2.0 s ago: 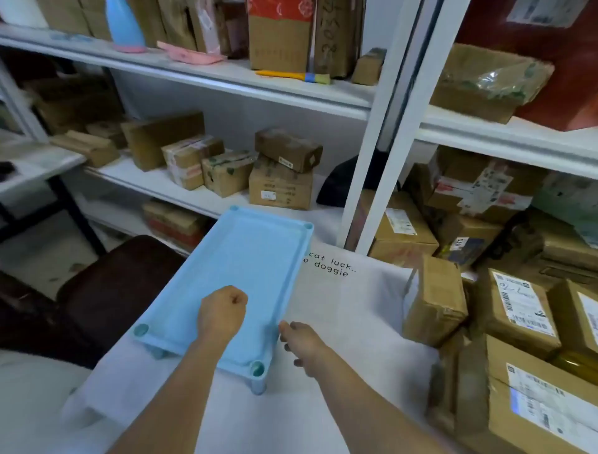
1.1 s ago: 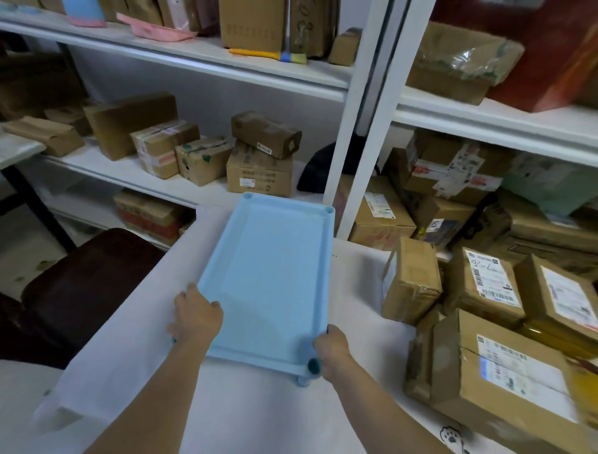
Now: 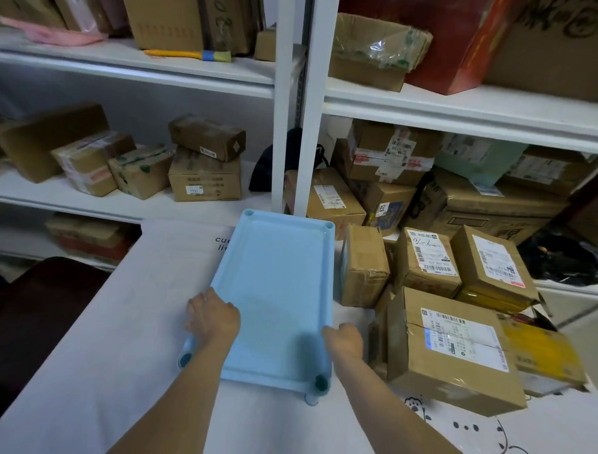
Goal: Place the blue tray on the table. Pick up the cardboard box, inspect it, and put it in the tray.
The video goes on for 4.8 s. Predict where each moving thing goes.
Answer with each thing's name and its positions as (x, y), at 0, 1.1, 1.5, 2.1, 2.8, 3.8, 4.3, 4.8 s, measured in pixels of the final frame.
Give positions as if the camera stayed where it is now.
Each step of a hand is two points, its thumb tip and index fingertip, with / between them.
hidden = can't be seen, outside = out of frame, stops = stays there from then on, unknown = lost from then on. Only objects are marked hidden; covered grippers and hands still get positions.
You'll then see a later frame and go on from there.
small worn cardboard box with white label: (364, 266) (359, 260) (367, 260) (396, 225) (433, 235) (429, 212) (404, 216) (418, 215)
left hand: (223, 305)/(209, 292) (316, 255)/(324, 255) (315, 264)/(320, 260) (338, 239)/(347, 253) (394, 209)/(371, 189) (412, 205)/(384, 195) (395, 198)/(363, 210) (371, 172)/(366, 194)
right hand: (327, 330)/(335, 330) (346, 251)/(386, 234) (345, 260)/(380, 241) (427, 208)/(435, 214) (479, 253)/(452, 253) (451, 249)/(430, 264) (481, 235)/(437, 256) (452, 218)/(430, 241)

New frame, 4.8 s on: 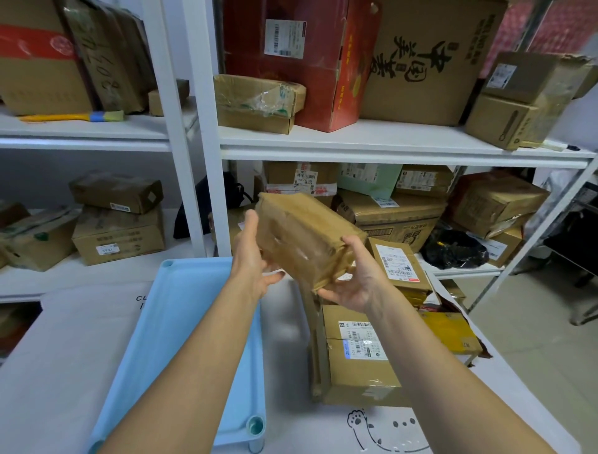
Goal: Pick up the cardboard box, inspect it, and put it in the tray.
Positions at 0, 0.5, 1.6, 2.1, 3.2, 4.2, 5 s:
small worn cardboard box with white label: (306, 240) (319, 233) (307, 239) (314, 236) (305, 245) (281, 257) (246, 265)
left hand: (256, 211)/(263, 228) (262, 210)/(270, 209) (279, 239)/(291, 257) (275, 260)/(283, 256) (282, 249)/(284, 248) (252, 283)/(243, 267) (213, 289)/(213, 265)
right hand: (332, 237)/(326, 260) (351, 240)/(317, 266) (366, 242)/(339, 243) (350, 225)/(346, 241) (347, 255)/(349, 237) (331, 257)/(317, 232) (282, 268)/(284, 249)

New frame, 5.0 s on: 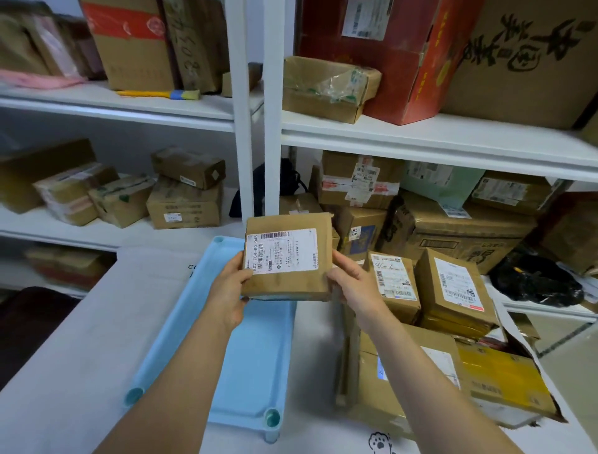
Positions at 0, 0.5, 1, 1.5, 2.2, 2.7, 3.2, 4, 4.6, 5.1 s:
small worn cardboard box with white label: (288, 256) (245, 274) (239, 260) (235, 255) (236, 262) stops
larger cardboard box with blue-marked label: (406, 376) (406, 376) (406, 376) (406, 376) (401, 373) (406, 350) (397, 318) (384, 282) (380, 278) (372, 258)
left hand: (253, 274)/(257, 250) (223, 278)/(223, 270) (214, 267)/(213, 254) (223, 252)/(224, 251) (354, 338)/(355, 350) (353, 301)/(369, 305) (362, 259)/(358, 256) (352, 266)/(341, 240) (356, 252)/(347, 266) (325, 246)/(346, 272)
right hand: (325, 267)/(329, 246) (261, 281)/(268, 272) (250, 280)/(263, 264) (272, 280)/(282, 269) (443, 353)/(458, 362) (445, 352)/(448, 370) (451, 326)/(416, 341) (437, 313)/(399, 319) (443, 304)/(401, 306) (450, 301)/(403, 299)

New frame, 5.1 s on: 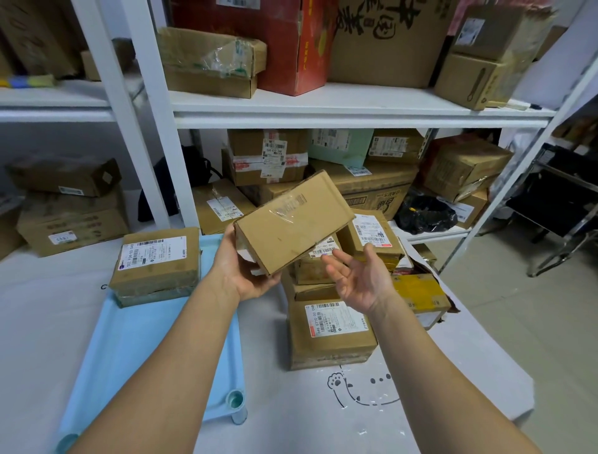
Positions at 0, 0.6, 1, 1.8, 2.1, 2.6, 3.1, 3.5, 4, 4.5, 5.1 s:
larger cardboard box with blue-marked label: (292, 223) (279, 238) (281, 233) (295, 236) (297, 231) (302, 222) (301, 225) (300, 233) (290, 218) (273, 207) (273, 223)
left hand: (246, 222)/(272, 242) (280, 246)/(269, 246) (294, 257)/(256, 240) (262, 218)/(269, 225) (255, 213)/(268, 224) (268, 255)/(259, 214) (244, 223)/(244, 212) (252, 219)/(236, 200) (237, 223)/(239, 220) (251, 227)/(237, 228) (234, 221)/(258, 221)
right hand: (363, 243)/(328, 253) (325, 233)/(318, 259) (335, 242)/(341, 241) (338, 201)/(337, 201) (357, 201)/(346, 208) (353, 203)/(346, 218) (344, 224)/(331, 231) (349, 247)/(327, 249) (329, 216)/(338, 213) (301, 220)/(306, 199) (305, 258)/(302, 245)

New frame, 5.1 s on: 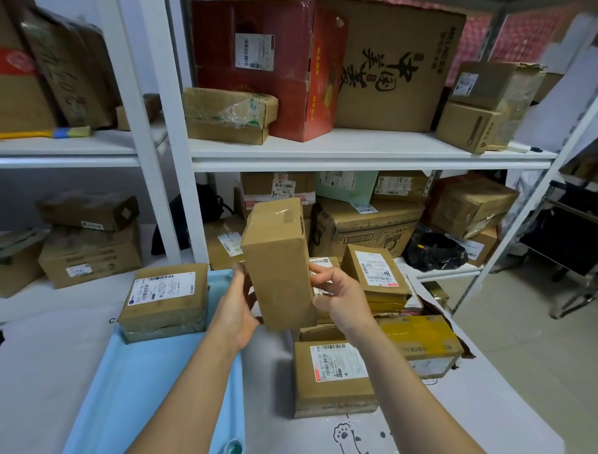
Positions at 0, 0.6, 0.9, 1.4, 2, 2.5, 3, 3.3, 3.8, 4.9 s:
larger cardboard box with blue-marked label: (278, 263) (266, 265) (267, 268) (287, 265) (265, 260) (242, 293) (176, 357) (161, 364) (160, 363) (144, 367)
left hand: (241, 260)/(265, 260) (223, 265)/(257, 261) (230, 287)/(249, 272) (277, 281)/(268, 252) (284, 272)/(229, 229) (212, 270)/(202, 278) (132, 348)/(130, 353) (118, 356)/(111, 361) (114, 355)/(102, 354) (323, 373)/(299, 380)
right hand: (309, 298)/(307, 285) (294, 284)/(288, 269) (295, 287)/(285, 270) (297, 264)/(294, 269) (278, 269)/(291, 259) (270, 280)/(262, 286) (209, 332)/(210, 348) (194, 341)/(190, 356) (198, 339)/(190, 358) (376, 361)/(379, 375)

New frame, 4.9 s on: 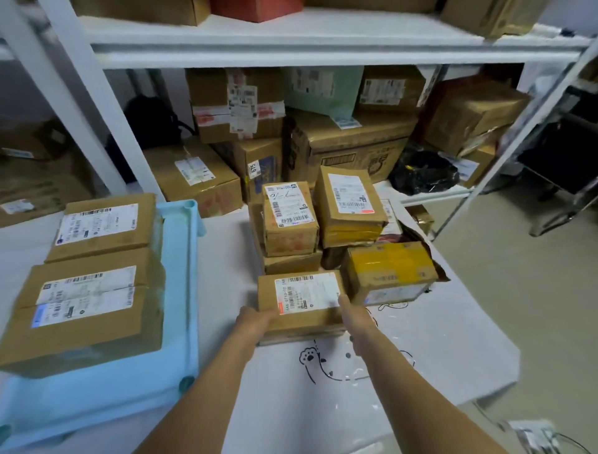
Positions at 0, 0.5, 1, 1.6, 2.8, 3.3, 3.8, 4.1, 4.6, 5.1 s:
taped cardboard box with red-marked label: (301, 304) (312, 289) (291, 254) (264, 219) (222, 180) (230, 209) (214, 203) (219, 203) (209, 212) (237, 221)
left hand: (286, 308)/(266, 313) (256, 276)/(268, 278) (245, 205)/(254, 198) (206, 199)/(213, 214) (225, 189)/(221, 180) (190, 192)/(242, 205) (205, 184)/(218, 207) (244, 204)/(195, 209) (262, 238)/(171, 177) (226, 198)/(220, 167)
right hand: (344, 293)/(348, 305) (347, 268)/(352, 274) (341, 232)/(345, 248) (338, 191)/(315, 231) (297, 196)/(239, 243) (295, 192)/(277, 209) (299, 205)/(291, 213) (309, 199)/(309, 198) (264, 189)/(277, 185) (292, 181)/(291, 196)

